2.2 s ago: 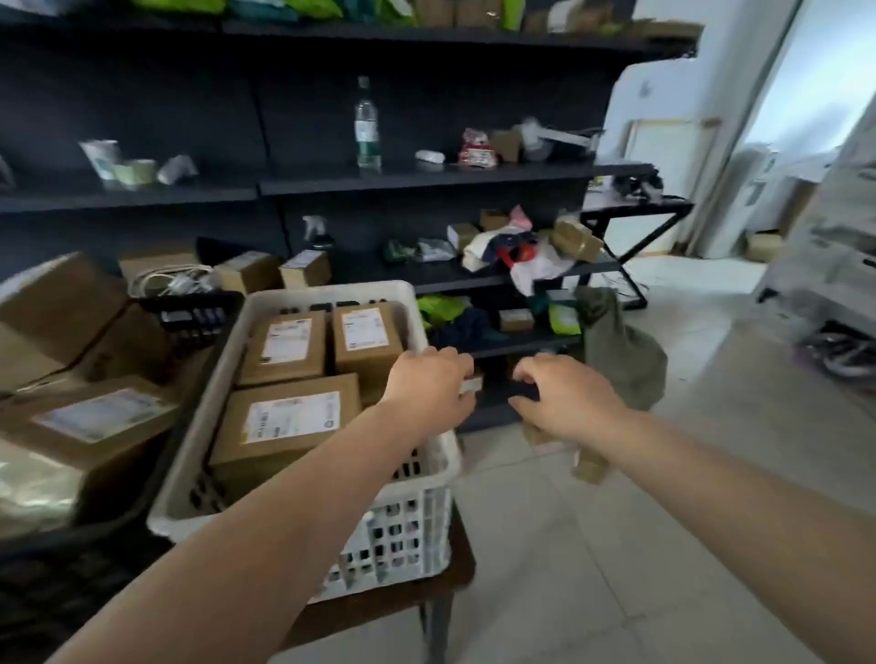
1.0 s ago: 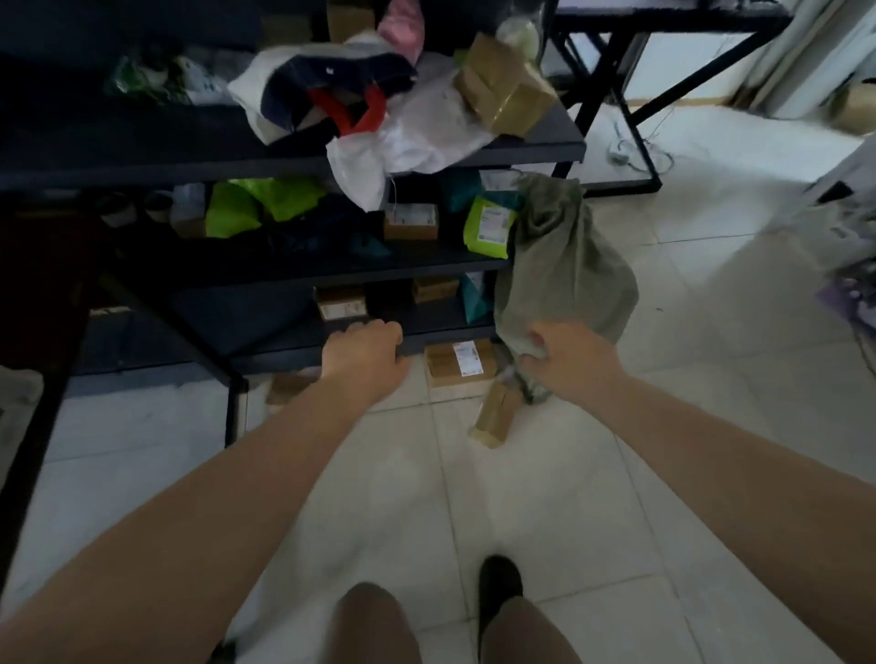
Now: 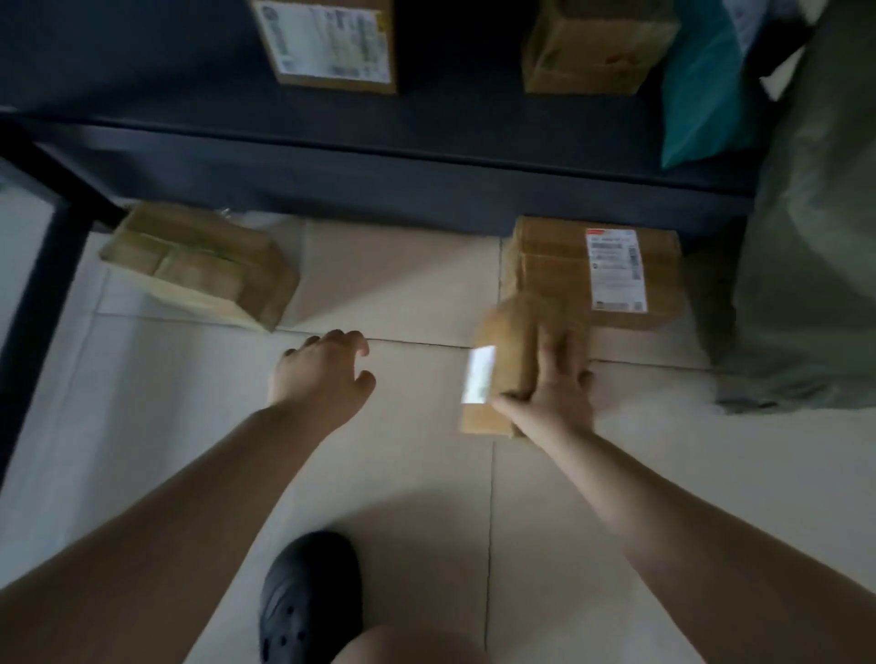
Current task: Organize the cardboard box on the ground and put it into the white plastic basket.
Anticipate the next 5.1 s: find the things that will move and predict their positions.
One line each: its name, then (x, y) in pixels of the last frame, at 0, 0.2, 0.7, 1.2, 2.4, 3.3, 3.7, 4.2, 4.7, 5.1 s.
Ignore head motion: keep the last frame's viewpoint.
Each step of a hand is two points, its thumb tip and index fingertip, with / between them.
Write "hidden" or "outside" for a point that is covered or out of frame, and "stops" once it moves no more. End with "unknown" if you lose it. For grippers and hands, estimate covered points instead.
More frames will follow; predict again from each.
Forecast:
small box with black handwriting and white side label: (517, 364) (398, 341) (365, 341) (358, 318) stops
box with yellowish tape over its label: (201, 266) (201, 266) (201, 266) (201, 266) (187, 368) (204, 344) (211, 345) stops
long box with red-cornered label: (595, 272) (595, 272) (595, 272) (595, 272) (595, 272) (595, 272) (588, 271) (559, 284) (549, 293) (494, 356)
left hand: (367, 362)/(368, 340) (298, 373)/(303, 351) (310, 383)/(303, 352) (232, 341)/(217, 274) (182, 461)/(151, 417) (221, 416)/(218, 383) (220, 432)/(225, 411) (370, 413)/(382, 395) (347, 427)/(357, 410) (294, 387)/(293, 362)
right hand: (497, 394)/(545, 323) (385, 370)/(425, 293) (368, 342)/(406, 291) (281, 335)/(296, 276) (250, 412)/(231, 353) (428, 295)/(432, 244) (501, 314)/(511, 244) (482, 341)/(480, 267) (493, 368)/(510, 288) (443, 425)/(433, 365)

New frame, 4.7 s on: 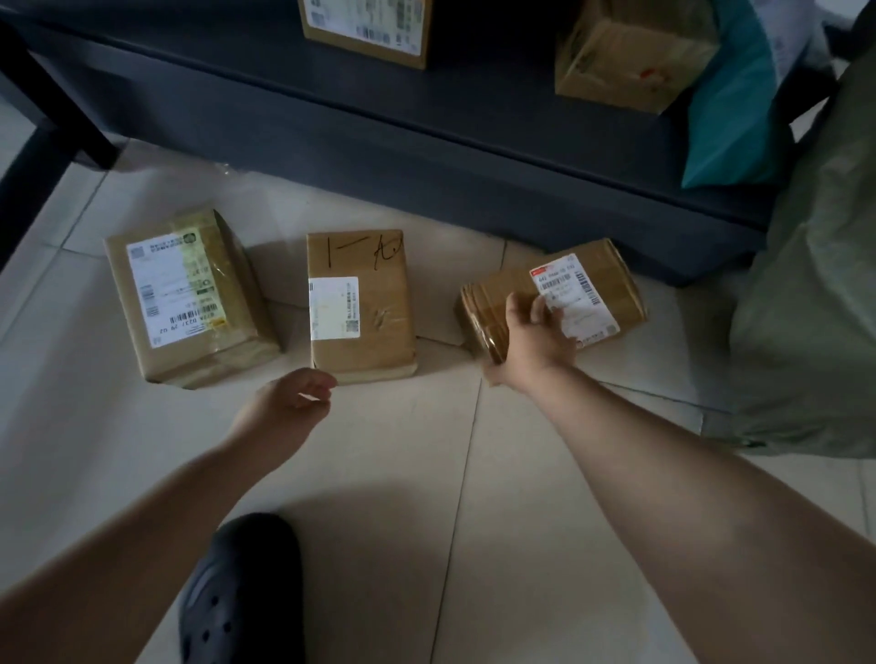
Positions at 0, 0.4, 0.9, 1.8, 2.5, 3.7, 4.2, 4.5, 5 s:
box with yellowish tape over its label: (189, 297) (189, 297) (173, 284) (508, 316) (499, 305) hidden hidden hidden hidden
long box with red-cornered label: (552, 304) (487, 355) (485, 333) (485, 333) (455, 411) hidden hidden hidden hidden
left hand: (319, 405)/(334, 388) (270, 352)/(274, 326) (167, 337)/(157, 333) (455, 311)/(450, 295) (451, 285)/(457, 320) unknown
right hand: (484, 369)/(514, 289) (424, 416)/(423, 353) (190, 330)/(245, 297) (558, 339)/(540, 340) (558, 340)/(505, 342) unknown

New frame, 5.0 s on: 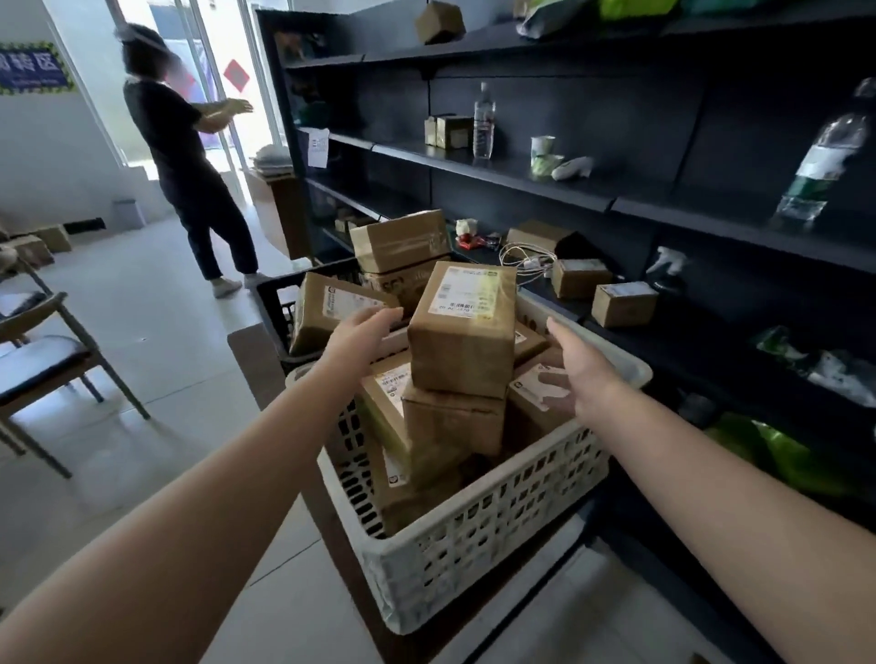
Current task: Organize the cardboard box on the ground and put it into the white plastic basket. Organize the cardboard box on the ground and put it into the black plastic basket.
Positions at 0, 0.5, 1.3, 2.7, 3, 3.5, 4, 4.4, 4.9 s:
small box with black handwriting and white side label: outside outside outside outside (812, 459) (337, 446) (196, 314) (256, 230) (371, 223)
left hand: (399, 309)/(392, 313) (654, 609)/(655, 575) (761, 651)/(756, 641) outside/(849, 521) (826, 498)/(782, 468) (255, 545)/(235, 534) (116, 344)/(114, 323) (197, 234)/(199, 222) (321, 213)/(338, 208)
right hand: (542, 317)/(534, 339) (705, 655)/(711, 620) outside outside outside (352, 532)/(420, 458) (176, 343)/(236, 319) (229, 244)/(266, 236) (345, 220)/(373, 225)

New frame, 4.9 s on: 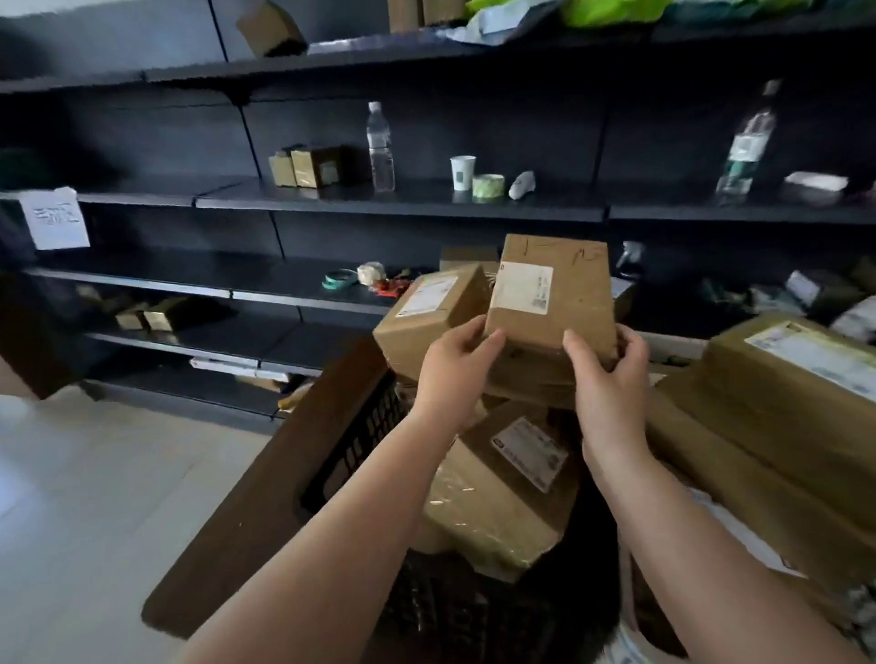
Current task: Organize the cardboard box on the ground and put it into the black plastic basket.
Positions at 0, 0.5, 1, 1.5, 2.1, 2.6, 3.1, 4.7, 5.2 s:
small box with black handwriting and white side label: (552, 312) (532, 357) (471, 361) stops
box marked 5-1 with large shipping label: (500, 486) (500, 486) (485, 473) (530, 340) (551, 358) stops
brown box with marker writing and torn label: hidden (429, 517) (429, 517) (429, 517) (428, 510) (450, 516) (440, 364) (421, 492) (416, 529)
left hand: (502, 326)/(489, 308) (463, 378)/(467, 378) (496, 431)/(474, 459) (451, 332)/(471, 348) (439, 431)/(449, 415) (419, 446)/(424, 434) (399, 340)/(413, 360) unknown
right hand: (573, 325)/(607, 316) (542, 372)/(578, 341) (465, 455)/(511, 455) (452, 397)/(490, 317) (436, 529)/(435, 438) (460, 550)/(447, 463) (426, 356)/(442, 279) (402, 488)/(424, 483) (452, 390)/(429, 381)

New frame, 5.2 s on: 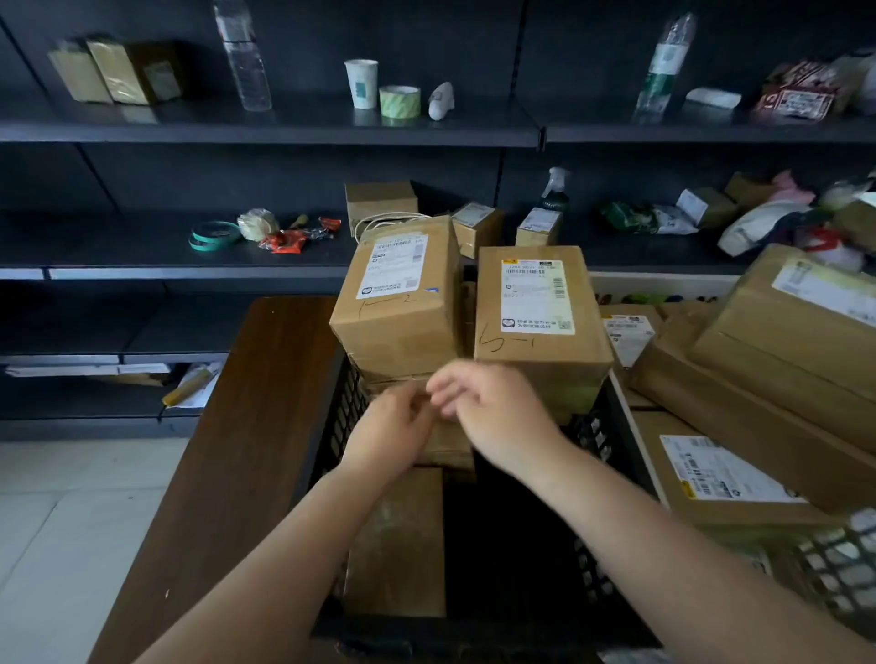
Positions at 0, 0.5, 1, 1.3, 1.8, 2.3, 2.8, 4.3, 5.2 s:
box marked 5-1 with large shipping label: (539, 318) (530, 331) (513, 454) (473, 487) (397, 491) (398, 510) (398, 510) (398, 510) (426, 513)
tan box with white shipping label: (400, 294) (400, 294) (400, 294) (400, 294) (400, 294) (400, 294) (462, 277) (524, 542) (537, 541)
left hand: (429, 401)/(432, 400) (507, 336)/(485, 326) (475, 470)/(435, 439) (431, 471)/(397, 448) (370, 522)/(371, 483) (379, 363)/(352, 335) (435, 285)/(408, 285) (509, 518)/(506, 502) (394, 432)/(405, 466)
right hand: (459, 396)/(423, 388) (548, 323)/(569, 316) (520, 465)/(558, 438) (471, 465)/(506, 441) (385, 515)/(419, 480) (444, 365)/(477, 343) (480, 281)/(502, 272) (520, 546)/(522, 526) (448, 463)/(467, 462)

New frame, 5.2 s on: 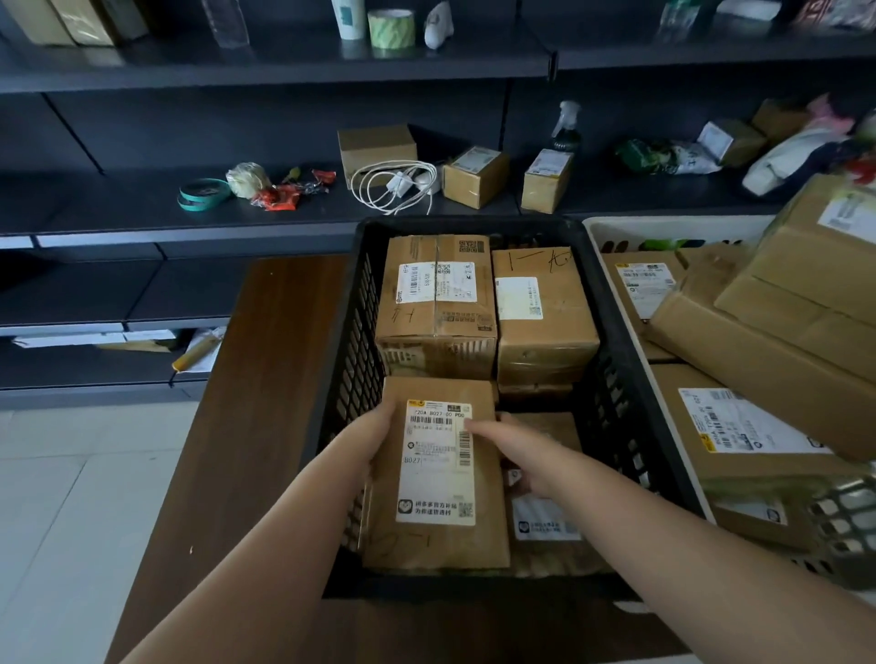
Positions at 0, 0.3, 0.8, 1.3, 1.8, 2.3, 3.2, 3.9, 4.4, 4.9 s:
worn taped box with printed QR code: (437, 301) (437, 301) (437, 301) (439, 291) (438, 286) (434, 287) (525, 239) stops
small narrow box with yellow-cornered label: (467, 378) (467, 378) (467, 378) (467, 378) (467, 378) (467, 378) (467, 378) (416, 322) (426, 323) (428, 330)
left hand: (401, 393)/(413, 426) (390, 380)/(422, 426) (409, 327)/(379, 298) (448, 307)/(427, 274) (410, 305)/(381, 286) (411, 305)/(396, 304) (422, 264)/(429, 257) (435, 375)/(421, 368) (423, 357)/(408, 334) (403, 356)/(403, 359)
right hand: (457, 422)/(477, 420) (456, 431)/(469, 423) (499, 368)/(540, 321) (551, 347)/(528, 278) (482, 344)/(477, 295) (458, 332)/(474, 290) (452, 279)/(438, 269) (444, 365)/(440, 360) (433, 342)/(437, 342) (407, 379)/(413, 382)

